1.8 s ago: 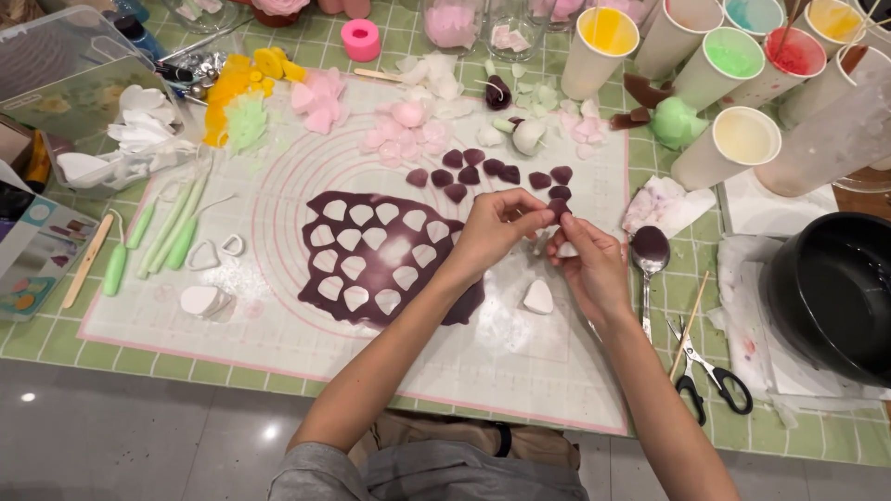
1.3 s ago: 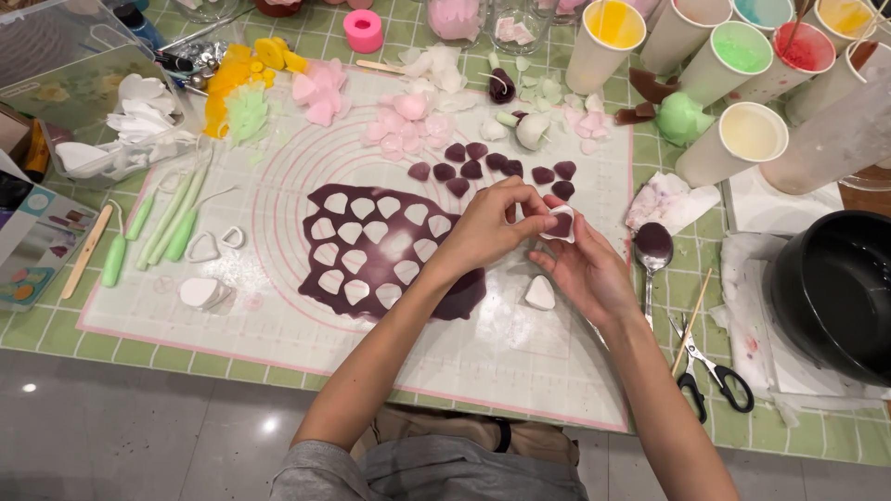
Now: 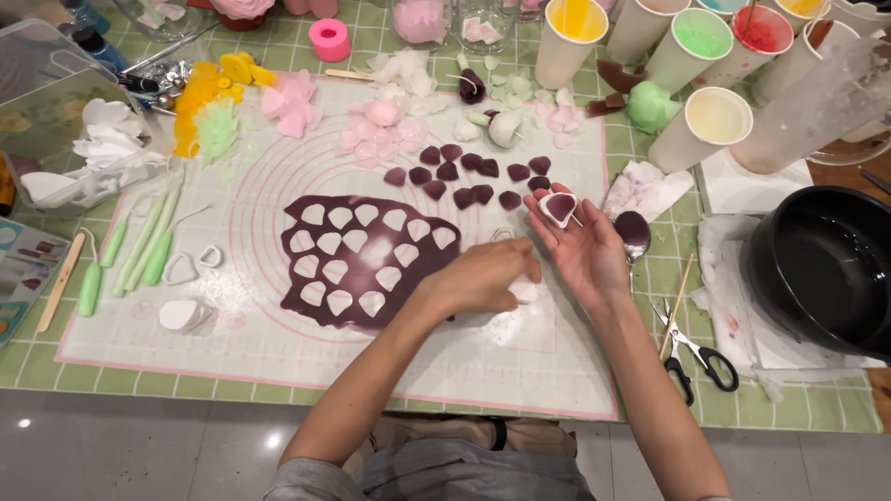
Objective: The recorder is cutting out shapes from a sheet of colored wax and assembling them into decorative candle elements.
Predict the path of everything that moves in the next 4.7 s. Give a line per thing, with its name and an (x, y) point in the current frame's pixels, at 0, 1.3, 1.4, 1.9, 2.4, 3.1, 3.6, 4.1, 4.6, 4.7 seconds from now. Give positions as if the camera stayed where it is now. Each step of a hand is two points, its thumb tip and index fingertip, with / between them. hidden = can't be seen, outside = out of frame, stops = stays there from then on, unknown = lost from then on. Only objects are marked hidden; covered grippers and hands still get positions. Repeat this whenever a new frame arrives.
white petal mold, concave half: (558, 210) hidden hidden hidden hidden (566, 198) (546, 220) (547, 214) (584, 201) (586, 202)
white petal mold, convex half: (525, 288) (549, 218) (547, 221) (542, 228) (539, 227) (523, 256) (523, 273) stops
dark purple wax petal: (560, 206) hidden hidden hidden hidden (567, 197) (538, 213) (537, 216) (512, 186) (508, 180)
left hand: (507, 305)/(532, 283) (554, 225)/(551, 207) (548, 222)/(548, 209) (532, 223)/(542, 216) (527, 220)/(538, 213) (526, 243)/(526, 242) (537, 222)/(540, 195) (532, 213)/(530, 204) (480, 140)/(476, 139) (483, 140)/(479, 136)
right hand: (586, 201)/(553, 187) (558, 220)/(544, 201) (556, 220)/(542, 205) (538, 229)/(529, 216) (533, 228)/(524, 214) (586, 195)/(559, 179) (555, 217)/(542, 203) (556, 211)/(542, 200) (608, 191)/(577, 179) (610, 191)/(580, 180)

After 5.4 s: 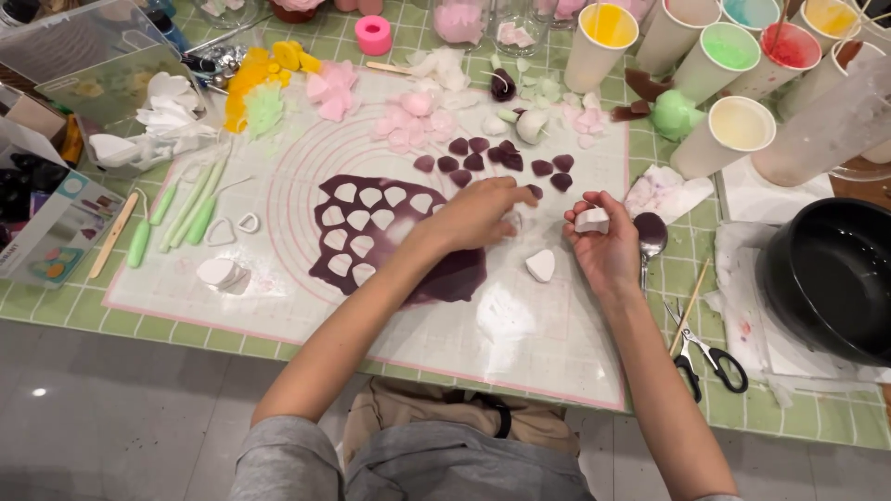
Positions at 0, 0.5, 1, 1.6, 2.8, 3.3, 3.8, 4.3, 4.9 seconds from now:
white petal mold, concave half: (592, 220) (583, 216) (530, 246) (489, 243) (493, 241) (492, 257) (492, 255) hidden hidden
small white petal cutter: (512, 218) (447, 234) (454, 246) (450, 252) (453, 244) (453, 246) (452, 247) (479, 195) (548, 207)
dark purple wax petal: hidden hidden hidden hidden hidden hidden hidden (476, 194) (548, 207)
left hand: (504, 235)/(523, 215) (446, 250)/(436, 240) (459, 266)/(447, 243) (452, 262)/(448, 238) (457, 258)/(448, 238) (450, 262)/(452, 237) (449, 260)/(449, 237) (475, 204)/(481, 185) (547, 211)/(553, 197)
right hand: (608, 195)/(589, 198) (596, 187)/(576, 196) (491, 250)/(490, 239) (463, 257)/(460, 239) (465, 258)/(463, 241) (474, 285)/(474, 242) (475, 283)/(476, 239) (485, 247)/(496, 191) (545, 232)/(556, 198)

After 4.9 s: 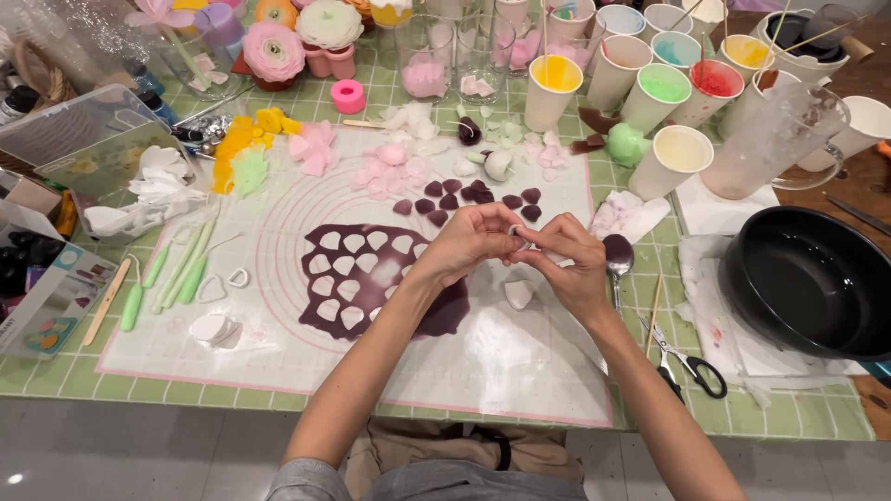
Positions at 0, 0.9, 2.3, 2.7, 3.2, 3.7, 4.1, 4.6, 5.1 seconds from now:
white petal mold, concave half: hidden (553, 252) (520, 251) (517, 253) (548, 235) (541, 235) (535, 236) hidden hidden
white petal mold, convex half: (518, 294) (518, 294) (518, 294) (518, 294) (518, 294) (535, 258) (522, 237) (520, 236) (533, 232)
small white petal cutter: (517, 237) (497, 265) (496, 248) stops
dark purple wax petal: (517, 237) (531, 227) (519, 253) (517, 254) (549, 234) (542, 235) (536, 235) hidden hidden
left hand: (517, 241)/(521, 228) (494, 260)/(509, 253) (515, 253)/(502, 249) (513, 254)/(496, 247) (515, 259)/(509, 250) (548, 291)/(544, 259) (549, 251)/(512, 232) (546, 241)/(505, 232) (533, 242)/(524, 219)
right hand: (516, 259)/(521, 228) (542, 230)/(535, 245) (537, 243)/(512, 238) (533, 243)/(509, 240) (568, 227)/(545, 221) (561, 233)/(542, 227) (555, 234)/(527, 225) (563, 233)/(522, 226) (550, 234)/(526, 222)

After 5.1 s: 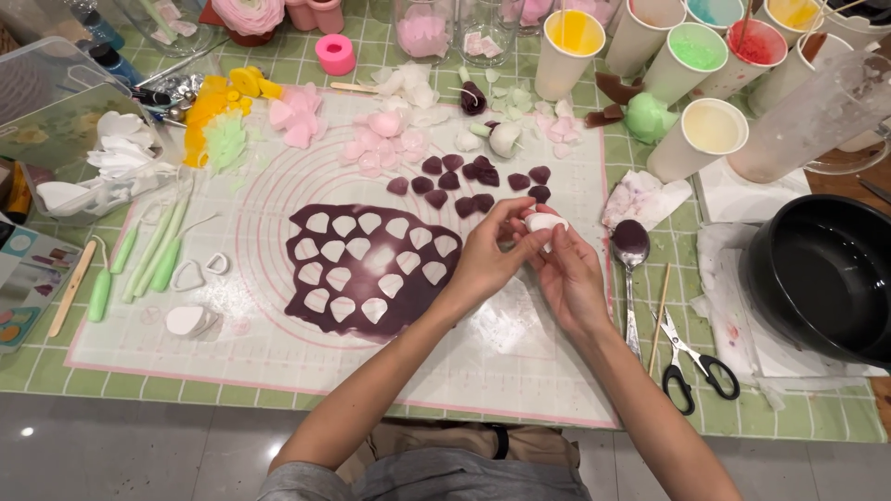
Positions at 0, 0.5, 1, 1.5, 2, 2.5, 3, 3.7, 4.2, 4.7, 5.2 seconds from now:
white petal mold, concave half: hidden hidden hidden hidden hidden hidden (562, 223) (554, 241) (582, 217) (575, 222) (579, 225)
white petal mold, convex half: (544, 224) (544, 240) (537, 252) (534, 252) (533, 250) (537, 235) (524, 301) (513, 303) stops
dark purple wax petal: hidden hidden hidden hidden hidden hidden (562, 220) (545, 240) (414, 192) (409, 194) (404, 197)
left hand: (543, 235)/(533, 206) (552, 247)/(553, 220) (535, 253)/(543, 233) (533, 250)/(539, 233) (532, 249)/(538, 233) (536, 237)/(533, 218) (524, 291)/(526, 276) (534, 241)/(540, 222) (418, 187)/(413, 184) (404, 181)/(396, 165) (489, 241)/(504, 215)
right hand: (563, 225)/(535, 209) (550, 242)/(537, 225) (541, 251)/(532, 239) (538, 250)/(526, 241) (538, 249)/(527, 239) (562, 226)/(530, 211) (583, 222)/(560, 204) (569, 236)/(546, 229) (604, 210)/(574, 193) (602, 210)/(568, 197) (606, 201)/(575, 207)

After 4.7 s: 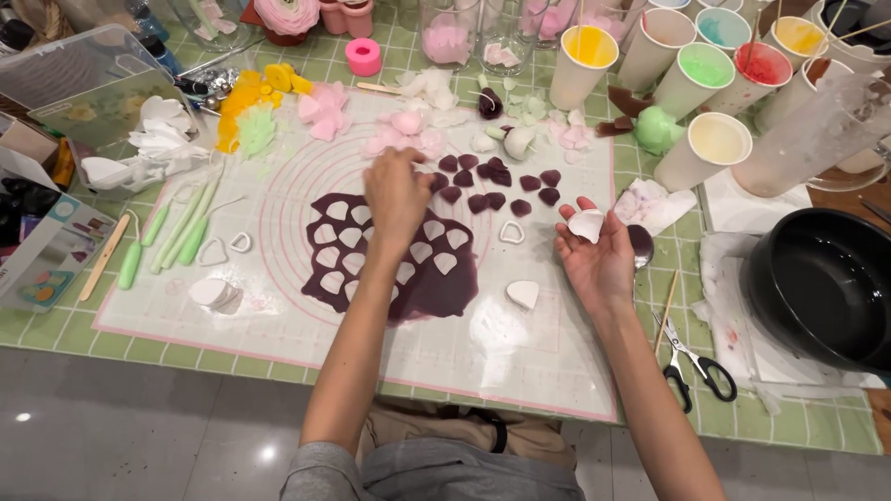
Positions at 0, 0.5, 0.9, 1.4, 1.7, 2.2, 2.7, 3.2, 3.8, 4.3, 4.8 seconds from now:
white petal mold, concave half: (586, 225) (590, 227) (523, 267) (466, 279) (461, 273) (457, 275) (486, 269) (535, 280) (535, 273) (560, 262) (584, 253)
small white petal cutter: (511, 232) (513, 226) (424, 276) (424, 285) (425, 285) (428, 284) (425, 282) (428, 284) (445, 233) (552, 227) (540, 232)
dark purple wax petal: hidden hidden hidden hidden hidden hidden hidden hidden (444, 232) (551, 224) (540, 230)
left hand: (426, 176)/(419, 161) (503, 238)/(519, 214) (428, 291)/(423, 259) (430, 300)/(424, 271) (434, 300)/(422, 273) (437, 301)/(422, 275) (429, 294)/(428, 264) (424, 296)/(428, 276) (451, 241)/(453, 223) (551, 224)/(552, 214) (543, 233)/(542, 225)
right hand: (612, 215)/(580, 202) (617, 205)/(587, 210) (486, 278)/(484, 261) (441, 294)/(436, 272) (440, 293)/(438, 276) (442, 295)/(438, 279) (452, 283)/(451, 252) (500, 284)/(498, 265) (499, 286)/(498, 239) (557, 240)/(562, 214) (545, 248)/(547, 225)

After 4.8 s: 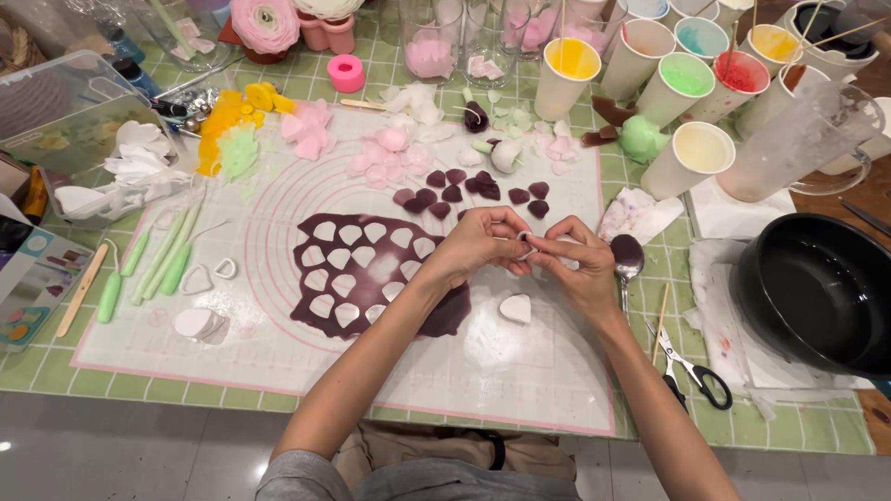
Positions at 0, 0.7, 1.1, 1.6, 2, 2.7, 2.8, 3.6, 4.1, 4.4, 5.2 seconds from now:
white petal mold, concave half: (569, 263) (568, 255) (560, 258) (550, 250) (544, 260) (540, 267) (537, 267) (553, 242) (558, 237) (545, 236) hidden
white petal mold, convex half: (515, 309) (515, 309) (515, 309) (515, 309) (515, 309) (515, 309) (515, 309) (515, 309) (517, 303) (526, 240) (537, 239)
small white petal cutter: (525, 245) (515, 235) (524, 257) (522, 274) (522, 274) (522, 274) (522, 274) (522, 274) (522, 274) (522, 274) hidden
dark purple wax petal: (525, 242) (532, 234) (545, 229) (534, 233) (544, 263) (542, 265) (539, 265) (553, 242) (558, 236) (545, 233) hidden
left hand: (528, 244)/(527, 236) (518, 230)/(525, 225) (518, 279)/(526, 254) (524, 237)/(525, 229) (530, 267)/(538, 260) (518, 262)/(531, 259) (516, 267)/(531, 262) (516, 285)/(521, 269) (510, 321)/(526, 291) (529, 261)/(538, 219) (520, 259)/(550, 221)
right hand: (531, 260)/(531, 236) (540, 245)/(533, 250) (556, 241)/(546, 244) (566, 230)/(531, 236) (557, 236)/(531, 257) (553, 240)/(526, 258) (550, 244)/(529, 259) (564, 236)/(541, 224) (577, 231)/(548, 218) (555, 238)/(532, 223) (546, 244)/(525, 232)

